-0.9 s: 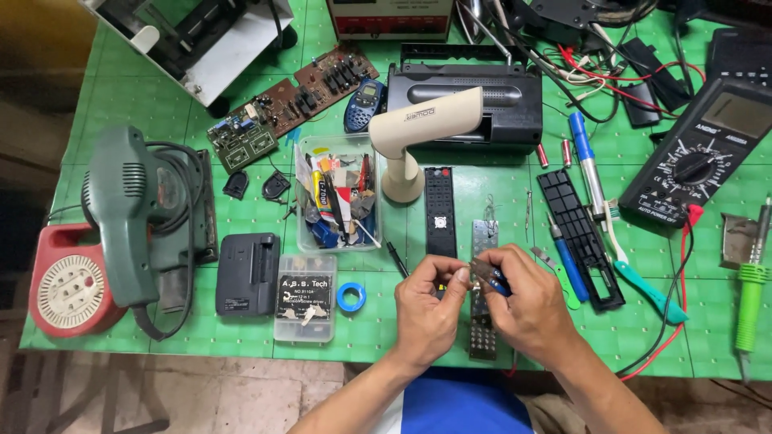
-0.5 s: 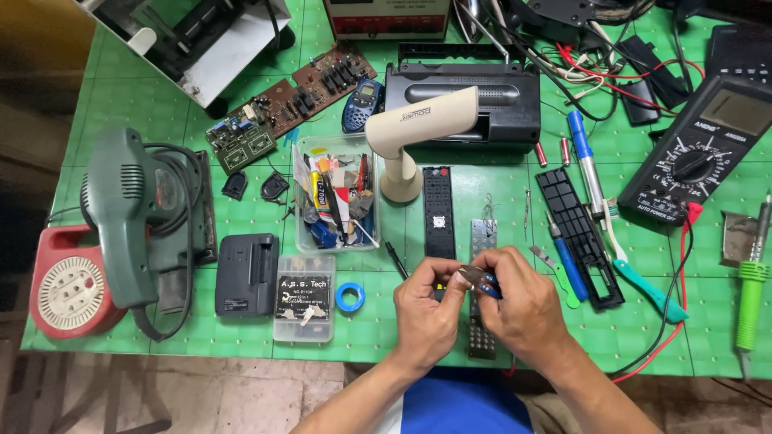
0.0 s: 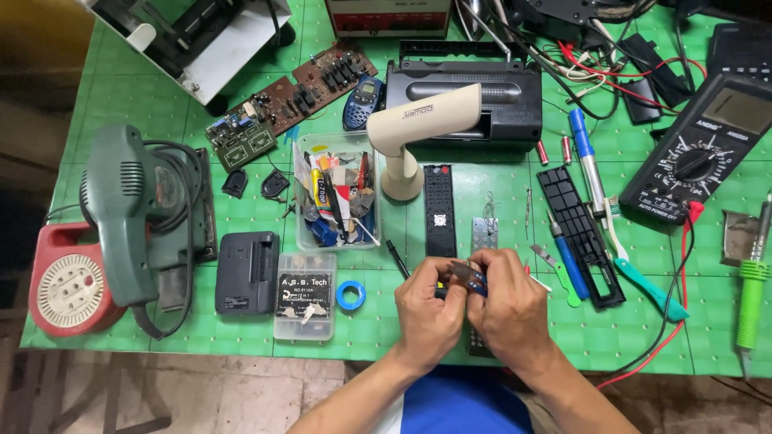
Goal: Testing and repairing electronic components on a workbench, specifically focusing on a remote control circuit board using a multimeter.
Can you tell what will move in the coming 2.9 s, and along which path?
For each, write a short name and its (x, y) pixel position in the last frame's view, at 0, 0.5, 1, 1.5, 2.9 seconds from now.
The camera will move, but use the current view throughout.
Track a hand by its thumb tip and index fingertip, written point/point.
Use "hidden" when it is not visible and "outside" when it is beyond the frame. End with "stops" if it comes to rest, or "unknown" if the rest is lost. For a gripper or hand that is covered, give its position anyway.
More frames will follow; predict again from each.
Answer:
blue-handled pliers: (470, 278) (487, 278) (491, 285) (487, 294) (484, 293)
small metal contact piece: (451, 270) (465, 268) (469, 275) (459, 291) (458, 285)
left hand: (454, 278)/(461, 272) (463, 265)/(464, 266) (466, 275)/(467, 277) (459, 290)/(457, 293) (459, 291)/(453, 290)
right hand: (484, 284)/(477, 263) (479, 269)/(478, 262) (477, 277)/(474, 270) (480, 292)/(477, 289) (483, 302)/(476, 293)

